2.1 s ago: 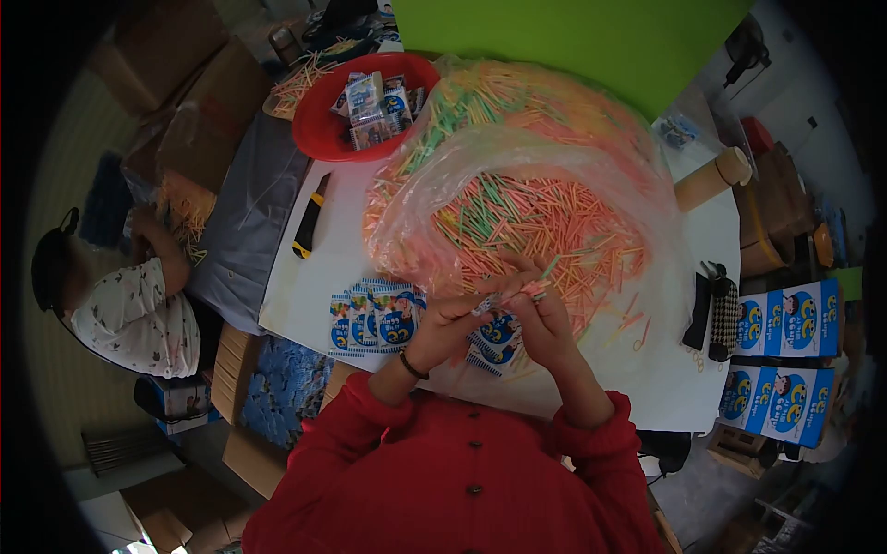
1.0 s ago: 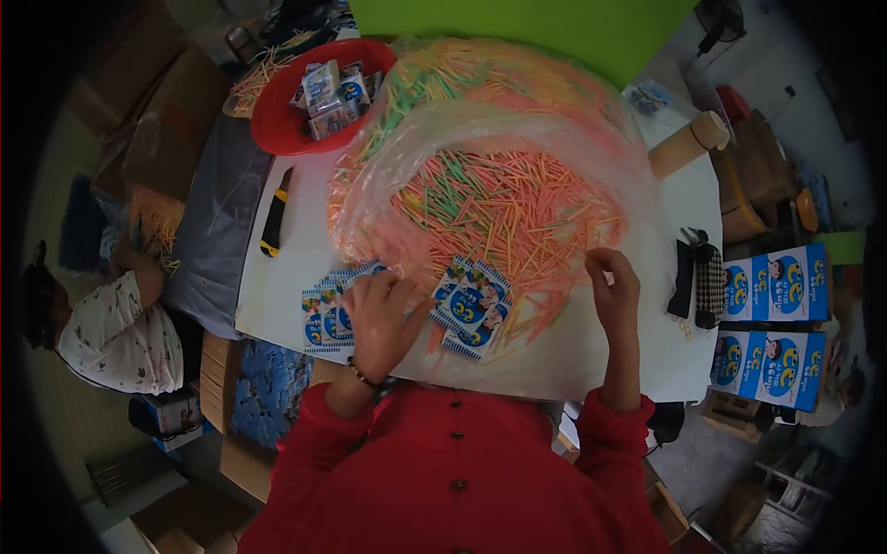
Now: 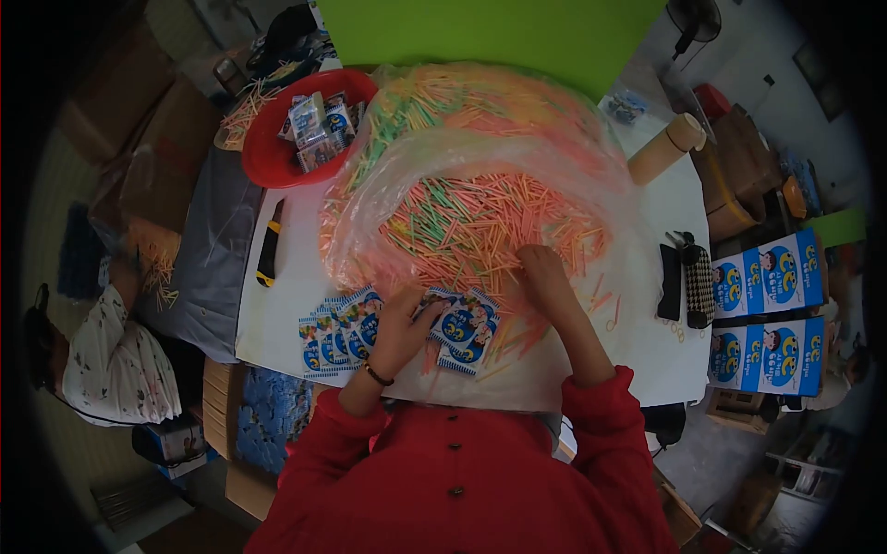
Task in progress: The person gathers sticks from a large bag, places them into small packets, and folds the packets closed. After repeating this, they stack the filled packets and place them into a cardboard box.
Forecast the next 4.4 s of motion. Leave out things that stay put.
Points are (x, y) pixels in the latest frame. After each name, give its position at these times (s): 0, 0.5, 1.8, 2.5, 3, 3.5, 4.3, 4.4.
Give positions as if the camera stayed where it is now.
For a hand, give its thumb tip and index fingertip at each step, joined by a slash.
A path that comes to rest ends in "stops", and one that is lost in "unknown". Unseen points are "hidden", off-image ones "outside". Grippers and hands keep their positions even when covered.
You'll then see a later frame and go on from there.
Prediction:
blue and white packet: (441, 307) (441, 298) (454, 307) (450, 316) (344, 329) stops
bunch of colored sticks: (521, 266) (522, 263) (509, 283) hidden hidden hidden hidden hidden
left hand: (438, 307)/(433, 296) (438, 310)/(434, 290) (450, 314)/(455, 304) (455, 332)/(462, 306) (354, 321)/(326, 299) (434, 285)/(419, 270) (428, 278)/(435, 264) (426, 275)/(439, 266)
right hand: (519, 269)/(520, 256) (520, 268)/(521, 256) (525, 269)/(510, 276) (498, 299)/(502, 260) (511, 222)/(533, 222) (528, 243)/(527, 240) (527, 245)/(519, 242) (552, 232)/(542, 229)

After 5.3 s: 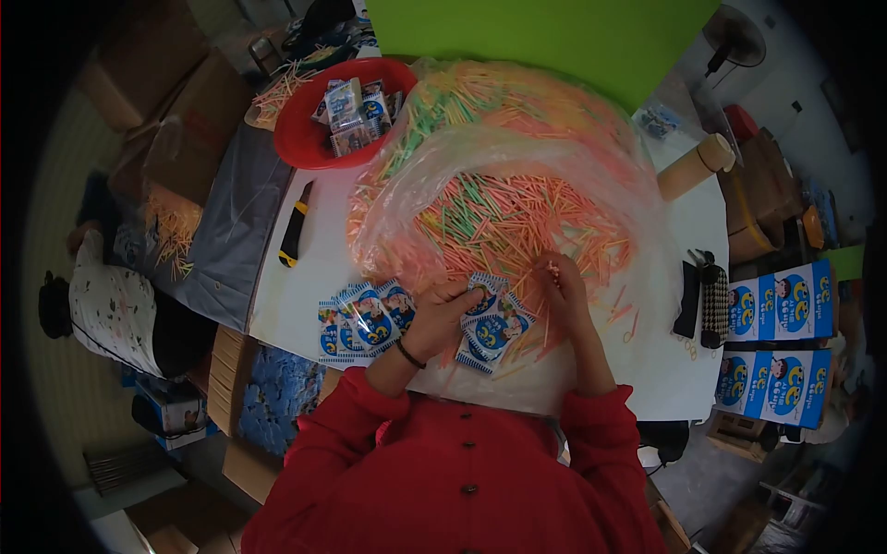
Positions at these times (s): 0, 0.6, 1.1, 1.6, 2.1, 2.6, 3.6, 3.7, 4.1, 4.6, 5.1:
blue and white packet: (481, 295) (488, 297) (501, 307) (441, 298) (279, 85) hidden hidden hidden hidden hidden hidden
blue and white packet: hidden hidden hidden (491, 334) (491, 334) (488, 296) (456, 314) (410, 309) (374, 300) (380, 305) (380, 305)
blue and white packet: hidden hidden hidden hidden hidden hidden hidden (486, 326) (486, 326) (492, 322) (485, 296)
bunch of colored sticks: (552, 269) (533, 273) (549, 248) (558, 235) (567, 238) (567, 261) hidden hidden hidden hidden hidden
left hand: (479, 294)/(490, 286) (490, 305)/(500, 293) (494, 298)/(510, 305) (430, 283)/(448, 283) (269, 72)/(283, 76) (481, 300)/(493, 294) (463, 324)/(461, 300) (426, 315)/(415, 290) (435, 318)/(426, 291) (481, 333)/(470, 313) (483, 302)/(480, 289)
right hand: (550, 267)/(545, 268) (517, 281)/(508, 280) (547, 249)/(538, 248) (551, 250)/(549, 245) (567, 250)/(568, 234) (576, 254)/(562, 256) (545, 302)/(558, 241) (578, 287)/(586, 248) (556, 248)/(567, 240) (529, 248)/(541, 245) (535, 255)/(536, 242)

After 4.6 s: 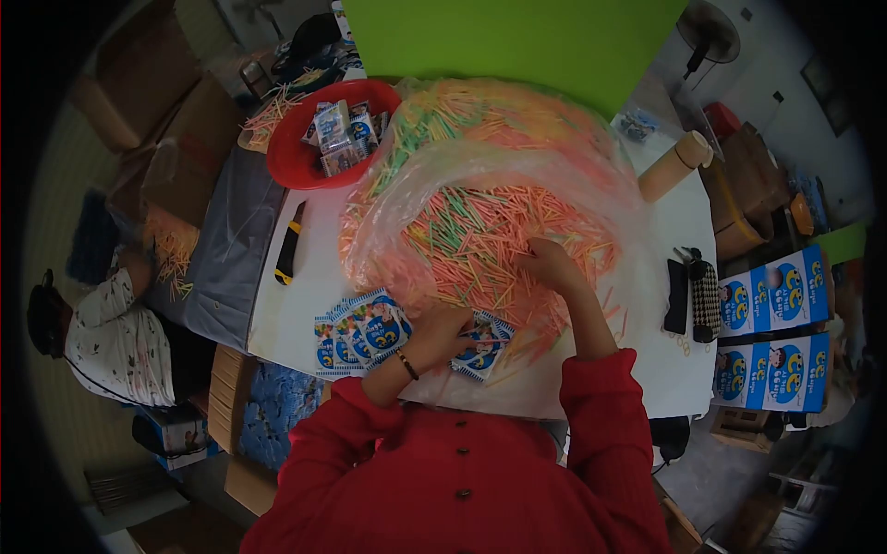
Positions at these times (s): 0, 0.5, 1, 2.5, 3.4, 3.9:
blue and white packet: (485, 332) (477, 311) (464, 289) (470, 299) (469, 309) (455, 292)
bunch of colored sticks: hidden (523, 261) (515, 269) (553, 247) (502, 276) (523, 264)
left hand: (475, 342)/(464, 324) (475, 316)/(472, 304) (456, 290)/(467, 287) (465, 294)/(477, 295) (477, 316)/(484, 306) (452, 284)/(468, 280)
right hand: (516, 260)/(528, 255) (522, 267)/(523, 255) (520, 260)/(517, 256) (557, 247)/(547, 239) (502, 276)/(487, 278) (518, 272)/(515, 271)

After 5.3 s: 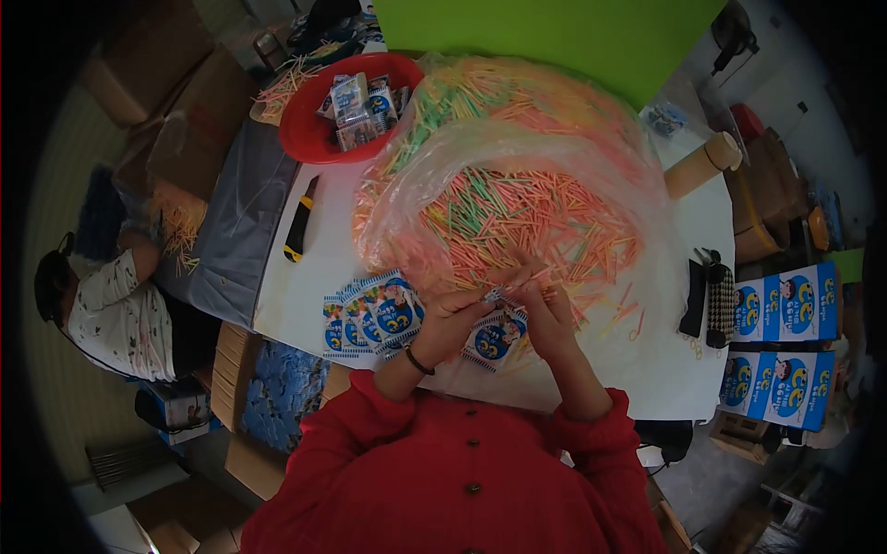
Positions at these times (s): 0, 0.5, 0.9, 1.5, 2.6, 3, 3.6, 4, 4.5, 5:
blue and white packet: (493, 299) (500, 300) (490, 321) (394, 315) hidden hidden hidden hidden hidden hidden
stack of filled blue packets: (371, 316) (371, 316) (371, 316) (370, 325) (358, 365) (331, 322) (317, 330) (332, 322) (260, 389) hidden
bunch of colored sticks: (528, 281) (511, 295) hidden hidden hidden hidden hidden hidden hidden hidden
left hand: (489, 308)/(497, 294) (498, 307)/(508, 281) (498, 329)/(499, 305) (396, 310)/(378, 277) (352, 395)/(311, 333) (334, 354)/(291, 306) (313, 374)/(252, 307) (327, 357)/(282, 300) (248, 401)/(234, 385) (302, 433)/(289, 425)
right hand: (526, 283)/(513, 288) (513, 306)/(508, 254) (493, 333)/(498, 268) (485, 318)/(490, 305) (367, 390)/(355, 326) (341, 349)/(330, 293) (320, 355)/(313, 294) (338, 338)/(329, 299) (313, 376)/(286, 327) (345, 362)/(323, 310)

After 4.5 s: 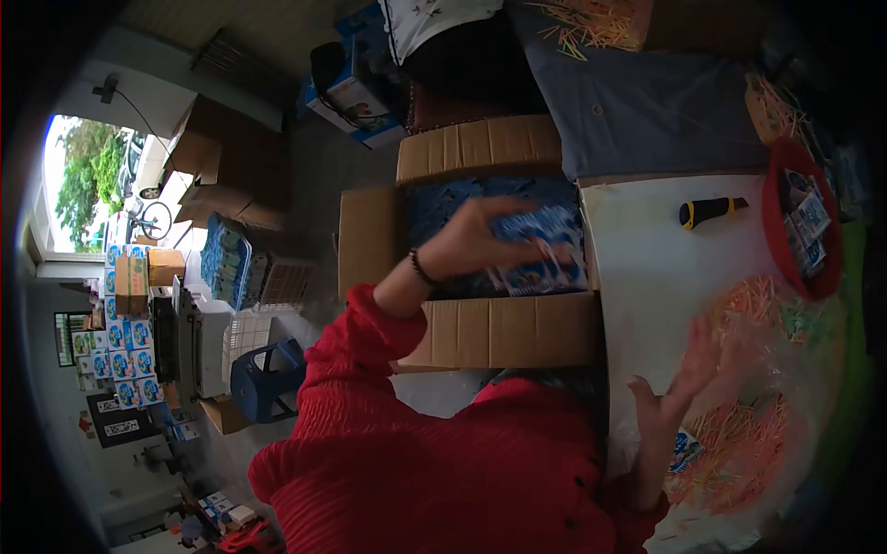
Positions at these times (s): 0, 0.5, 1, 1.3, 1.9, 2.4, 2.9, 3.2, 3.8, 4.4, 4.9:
blue and white packet: hidden hidden (677, 452) (677, 452) (700, 454) (695, 455) (716, 436) (707, 448) (719, 441) (723, 450) (727, 457)
bunch of colored sticks: hidden hidden hidden hidden hidden hidden (753, 459) (751, 459) (744, 475) (754, 492) (744, 475)
left hand: (533, 254)/(533, 214) (451, 275)/(447, 250) (467, 272)/(465, 260) (681, 454)/(689, 444) (717, 439)/(729, 437) (700, 447)/(709, 442) (716, 438)/(726, 430) (705, 449)/(715, 446) (724, 434)/(724, 439) (720, 446)/(724, 450) (720, 452)/(734, 453)
right hand: (637, 362)/(704, 331) (670, 400)/(728, 373) (699, 506)/(716, 492) (691, 516)/(692, 510) (679, 486)/(686, 476) (772, 394)/(779, 393) (751, 453)/(757, 444) (750, 456)/(753, 445) (741, 476)/(744, 464) (759, 491)/(757, 482) (735, 480)/(759, 464)

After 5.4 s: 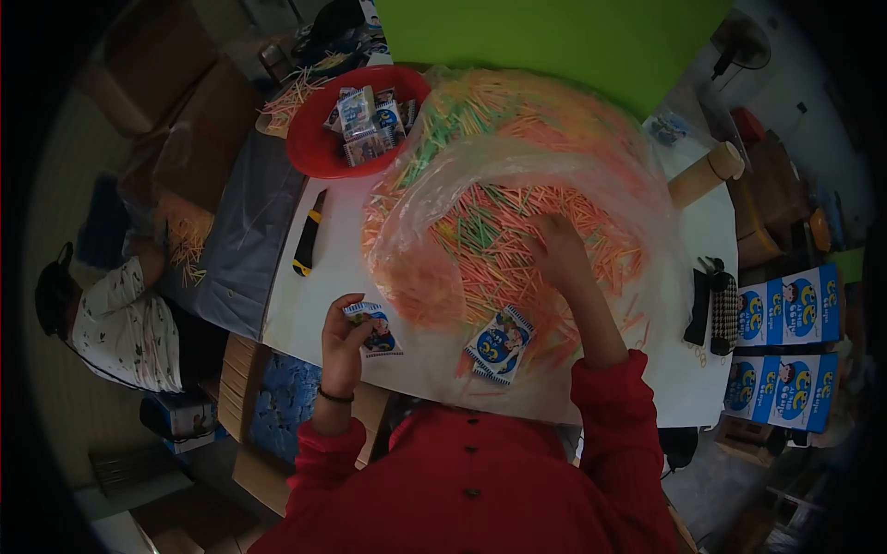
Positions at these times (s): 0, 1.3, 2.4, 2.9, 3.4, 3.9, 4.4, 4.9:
blue and white packet: (500, 341) (506, 332) (476, 291) (485, 297) (496, 296) (493, 299) (495, 315) (342, 331)
bunch of colored sticks: hidden (554, 255) (549, 261) (569, 251) (568, 273) (516, 280) hidden hidden
left hand: (373, 326)/(361, 297) (495, 315)/(492, 305) (464, 282)/(482, 281) (479, 292)/(492, 291) (489, 299)/(498, 300) (490, 306)/(502, 292) (499, 311)/(504, 285) (356, 331)/(340, 309)
right hand: (533, 235)/(535, 221) (550, 258)/(549, 248) (553, 271)/(550, 258) (561, 257)/(556, 249) (578, 259)/(565, 263) (502, 293)/(494, 281) (549, 283)/(564, 239) (540, 289)/(546, 263)

